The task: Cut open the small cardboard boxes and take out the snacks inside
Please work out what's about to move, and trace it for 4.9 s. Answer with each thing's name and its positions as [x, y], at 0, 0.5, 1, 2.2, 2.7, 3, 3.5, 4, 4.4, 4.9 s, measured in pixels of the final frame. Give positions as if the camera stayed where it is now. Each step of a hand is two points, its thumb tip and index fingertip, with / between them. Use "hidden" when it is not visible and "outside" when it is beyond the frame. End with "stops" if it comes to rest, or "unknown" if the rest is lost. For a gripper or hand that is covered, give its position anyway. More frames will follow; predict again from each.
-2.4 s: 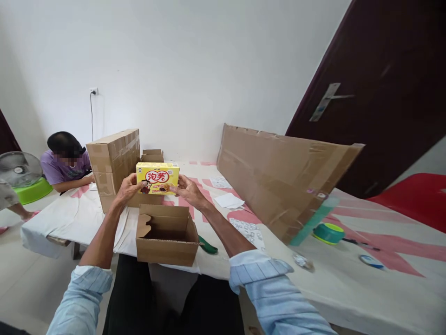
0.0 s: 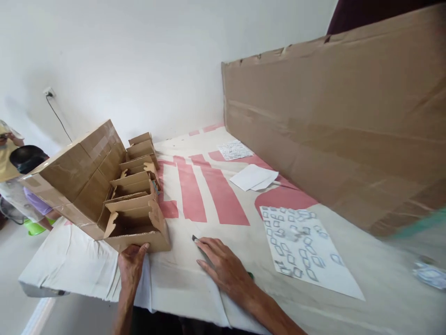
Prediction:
open small cardboard box: [137, 228] [140, 202] [133, 197] [145, 197] [130, 210] stops
patterned sticker sheet: [305, 247] [305, 247] [305, 247] [305, 247] [305, 247] [305, 247] [305, 247] [305, 247] [300, 237] [297, 234]
left hand: [147, 242]/[144, 253] [146, 215]/[143, 224] [142, 212]/[137, 216] [147, 212]/[143, 219] [167, 231]/[163, 234] [171, 235]/[167, 236] [172, 237]/[169, 239] [172, 239]/[171, 242] stops
right hand: [201, 256]/[192, 245] [207, 258]/[196, 252] [202, 252]/[198, 250] [325, 282]/[311, 269] [350, 270]/[349, 272] outside [403, 261]/[409, 257] [338, 265]/[346, 271] [352, 268]/[349, 274] [359, 266]/[359, 272]

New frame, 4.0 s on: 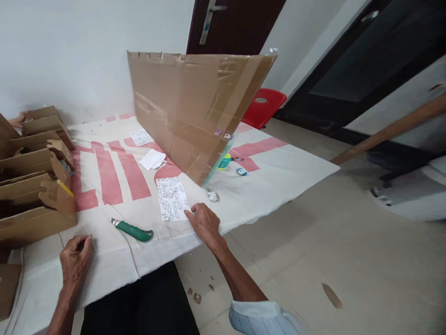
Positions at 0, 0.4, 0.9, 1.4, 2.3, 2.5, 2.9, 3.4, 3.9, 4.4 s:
patterned sticker sheet: [173, 198] [172, 200] [170, 199] [160, 210] [127, 244] [120, 251] [105, 268] [83, 303] [70, 334] outside
left hand: [90, 239]/[90, 242] [89, 240]/[91, 244] [89, 240]/[91, 244] [93, 244]/[96, 249] [119, 235]/[124, 244] [117, 242]/[120, 252] [106, 255]/[111, 258] [89, 281]/[94, 286] [92, 287]/[98, 293] [72, 305]/[80, 311]

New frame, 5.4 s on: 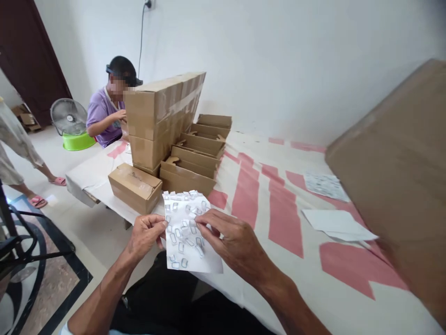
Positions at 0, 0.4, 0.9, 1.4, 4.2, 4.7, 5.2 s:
patterned sticker sheet: [191, 232] [157, 212] [140, 204] [129, 201] [128, 164] [132, 161] [132, 161]
left hand: [175, 223]/[169, 232] [139, 208]/[139, 214] [122, 200]/[123, 206] [112, 198]/[112, 206] [132, 151]/[134, 150] unknown
right hand: [201, 222]/[196, 228] [165, 202]/[162, 207] [144, 190]/[146, 195] [133, 185]/[132, 190] unknown

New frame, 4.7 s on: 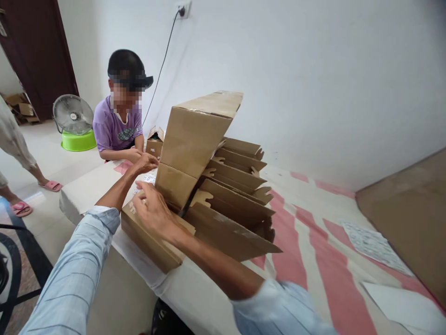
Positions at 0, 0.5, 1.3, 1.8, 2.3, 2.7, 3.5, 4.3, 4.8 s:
taped small cardboard box: [151, 238] [151, 238] [182, 257] [186, 256] [223, 277] [229, 289] [225, 292] hidden hidden
folded white paper: [406, 308] [406, 308] [406, 308] [406, 308] [406, 308] [406, 308] [406, 308] [406, 308] outside
right hand: [138, 197]/[134, 184] [257, 299]/[249, 302] outside outside outside outside outside outside outside

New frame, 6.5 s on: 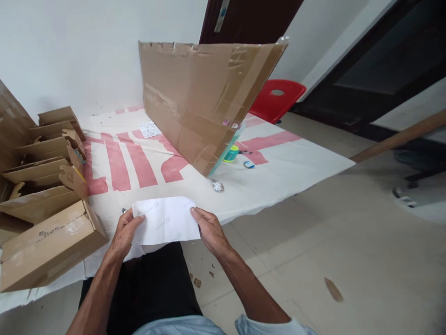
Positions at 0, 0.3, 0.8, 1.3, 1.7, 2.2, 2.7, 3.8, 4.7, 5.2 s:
taped small cardboard box: [52, 247] [52, 247] [52, 247] [52, 247] [52, 247] [52, 247] [52, 247] [98, 234] [103, 237] [101, 248]
folded white paper: [166, 221] [171, 226] [190, 183] [185, 196] [185, 196] [189, 196] [190, 200] stops
left hand: [147, 216]/[147, 215] [154, 221]/[146, 231] [156, 178]/[163, 176] [184, 216]/[182, 208] [191, 223]/[183, 205] [191, 224]/[185, 203] [184, 249]/[190, 236] [73, 283]/[58, 253] [83, 296]/[61, 267] [69, 308]/[45, 275]
right hand: [188, 209]/[185, 218] [193, 208]/[191, 213] [218, 193]/[209, 193] [194, 207]/[186, 204] [189, 199]/[183, 190] [203, 193]/[194, 188] [195, 212]/[190, 209] [121, 236]/[122, 225] [132, 240]/[136, 233] [132, 242]/[131, 234]

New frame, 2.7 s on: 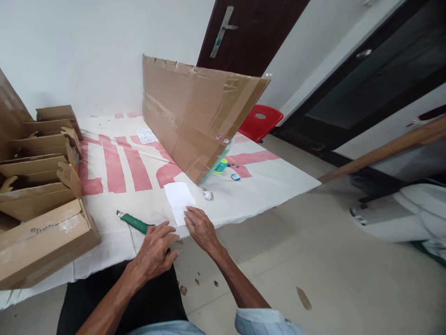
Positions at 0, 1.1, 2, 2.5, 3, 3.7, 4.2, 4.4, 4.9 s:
taped small cardboard box: [45, 245] [91, 233] [97, 236] [94, 248] [89, 250] [57, 255] [53, 264] stops
left hand: [176, 252]/[182, 240] [61, 283]/[47, 251] [73, 297]/[51, 265] [57, 309]/[33, 273] [50, 304]/[30, 277] outside outside stops
right hand: [187, 217]/[183, 214] [116, 237]/[117, 226] [126, 241]/[130, 235] [126, 243]/[125, 236] [138, 232]/[138, 227] [137, 229]/[134, 224] [93, 256]/[77, 246] [94, 256]/[77, 250] [91, 263]/[74, 266]

